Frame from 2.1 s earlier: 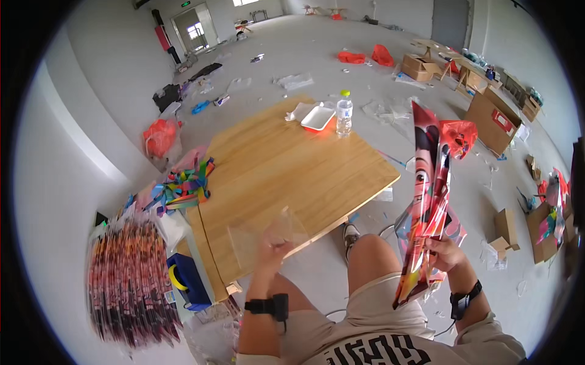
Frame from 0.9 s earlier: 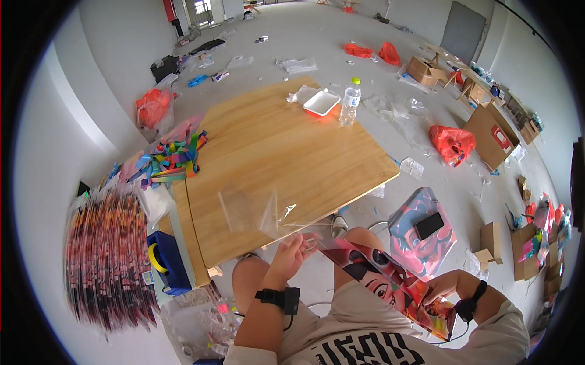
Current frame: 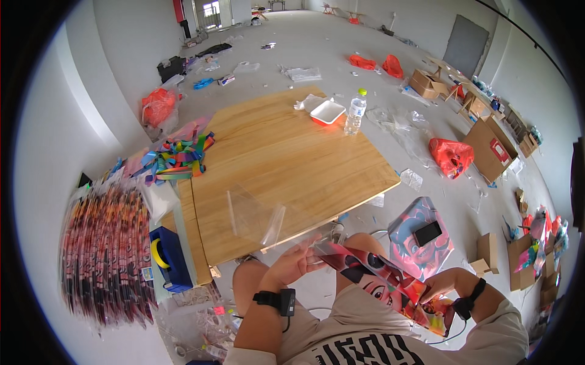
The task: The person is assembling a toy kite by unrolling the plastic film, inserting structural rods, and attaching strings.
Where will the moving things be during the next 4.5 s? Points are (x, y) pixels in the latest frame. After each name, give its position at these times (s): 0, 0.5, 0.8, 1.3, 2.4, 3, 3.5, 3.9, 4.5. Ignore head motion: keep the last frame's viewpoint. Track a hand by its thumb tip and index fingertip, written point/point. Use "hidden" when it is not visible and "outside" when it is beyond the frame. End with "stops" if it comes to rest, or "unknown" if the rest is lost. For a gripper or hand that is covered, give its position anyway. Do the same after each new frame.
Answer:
folded red cartoon-print kite: (388, 283) (396, 281) (395, 282) (381, 279) (373, 281) (347, 262) (339, 255) (335, 250) (327, 241)
clear plastic sleeve: (270, 222) (271, 223) (271, 223) (272, 223) (272, 228) (301, 230) (291, 218) (300, 218) (299, 208)
left hand: (305, 244)/(322, 237) (297, 243)/(318, 243) (297, 243)/(318, 247) (309, 255)/(325, 261) (313, 259)/(323, 258) (326, 265)/(337, 255) (326, 268)/(339, 262) (341, 279)/(340, 253) (340, 283)/(337, 263)
right hand: (421, 305)/(417, 307) (428, 299)/(426, 301) (426, 301)/(425, 303) (411, 300)/(412, 302) (406, 302)/(407, 304) (383, 290)/(377, 291) (373, 287)/(364, 287) (362, 281)/(359, 268) (349, 280)/(342, 275)

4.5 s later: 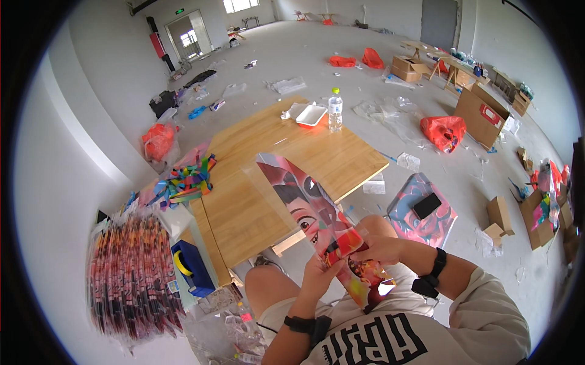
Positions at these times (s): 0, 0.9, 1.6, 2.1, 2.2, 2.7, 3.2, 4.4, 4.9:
folded red cartoon-print kite: (324, 226) (281, 225) (291, 226) (291, 233) (291, 233) (290, 226) (288, 225) (303, 240) (298, 240)
clear plastic sleeve: (294, 201) (241, 208) (246, 211) (248, 221) (250, 221) (250, 214) (250, 212) (274, 231) (272, 231)
left hand: (342, 262)/(336, 244) (299, 239)/(293, 232) (306, 244)/(301, 234) (306, 251)/(315, 252) (310, 252)/(316, 249) (311, 249)/(308, 239) (315, 251)/(312, 241) (316, 251)/(322, 245) (325, 253)/(328, 249)
right hand: (351, 258)/(345, 256) (354, 261)/(344, 252) (360, 246)/(354, 245) (361, 244)/(354, 242) (361, 245)/(354, 243) (360, 248)/(353, 244) (359, 247)/(351, 243) (357, 250)/(352, 246) (354, 250)/(348, 247)

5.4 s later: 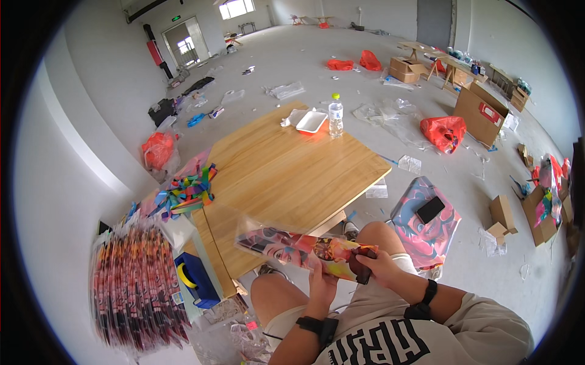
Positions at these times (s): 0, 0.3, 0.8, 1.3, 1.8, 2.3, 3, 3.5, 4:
folded red cartoon-print kite: (309, 252) (307, 250) (309, 247) (308, 239) (308, 234) (306, 232) (304, 241) (302, 245) (308, 243)
clear plastic sleeve: (283, 245) (280, 242) (291, 241) (296, 230) (298, 224) (296, 223) (294, 234) (293, 239) (301, 238)
right hand: (358, 257)/(355, 251) (361, 254)/(358, 250) (349, 277)/(343, 267) (345, 281)/(334, 266) (344, 293)/(332, 270) (342, 288)/(332, 267) (341, 287)/(332, 264) (352, 294)/(337, 270) (362, 279)/(345, 271)

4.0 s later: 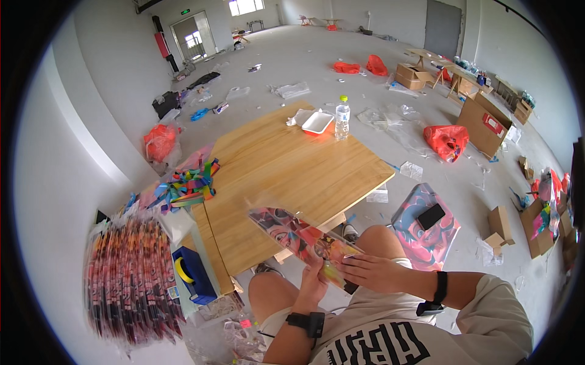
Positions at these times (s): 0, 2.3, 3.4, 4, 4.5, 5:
folded red cartoon-print kite: (309, 244) (300, 238) (297, 242) (293, 238) (293, 243) (277, 246)
clear plastic sleeve: (302, 238) (294, 233) (294, 238) (291, 236) (293, 241) (278, 244)
left hand: (319, 261)/(322, 254) (314, 255)/(321, 248) (322, 257)/(325, 253) (324, 260)/(328, 253) (317, 258)/(321, 254) (300, 254)/(304, 249)
right hand: (361, 281)/(345, 273) (354, 271)/(340, 263) (359, 275)/(342, 267) (358, 275)/(341, 267) (358, 275)/(339, 268) (388, 271)/(371, 275)

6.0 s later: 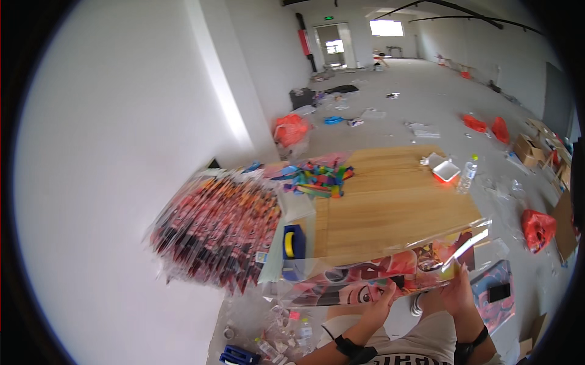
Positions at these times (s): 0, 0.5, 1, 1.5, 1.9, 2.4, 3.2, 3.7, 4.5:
folded red cartoon-print kite: (388, 276) (253, 235) (174, 220) (166, 214) (171, 211) (183, 191) hidden hidden hidden
clear plastic sleeve: (388, 274) (253, 233) (174, 218) (166, 212) (171, 210) (184, 189) hidden hidden hidden
left hand: (388, 283)/(395, 278) (244, 248)/(247, 251) (172, 220)/(176, 222) (160, 212)/(166, 210) (160, 212)/(173, 206) (219, 199)/(233, 195) (291, 280)/(297, 277) (441, 283)/(446, 286) (466, 291)/(461, 286)
right hand: (464, 263)/(450, 260) (433, 281)/(424, 278) (444, 281)/(436, 275) (466, 285)/(459, 280) (462, 294)/(463, 284) (439, 276)/(425, 278) unknown

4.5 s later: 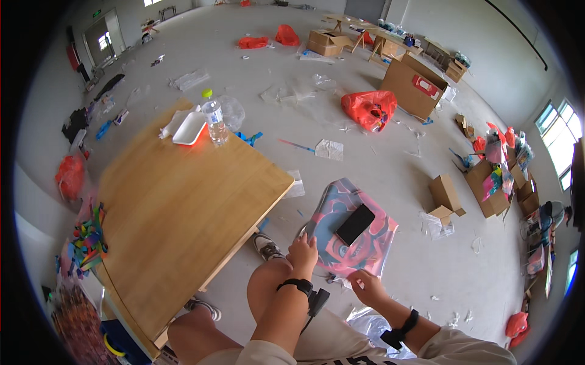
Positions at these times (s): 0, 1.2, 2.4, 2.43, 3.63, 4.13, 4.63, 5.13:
left hand: (313, 238)/(305, 234) (312, 232)/(305, 230) (311, 223)/(318, 227) (312, 223)/(319, 227) (339, 234)/(332, 226) (333, 229)/(331, 230) (329, 228)/(325, 232) (337, 231)/(327, 235)
right hand: (351, 281)/(349, 278) (354, 283)/(348, 266) (326, 241)/(328, 222) (327, 241)/(329, 223) (347, 223)/(349, 229) (338, 223)/(339, 225) (335, 229)/(338, 225) (343, 224)/(345, 224)

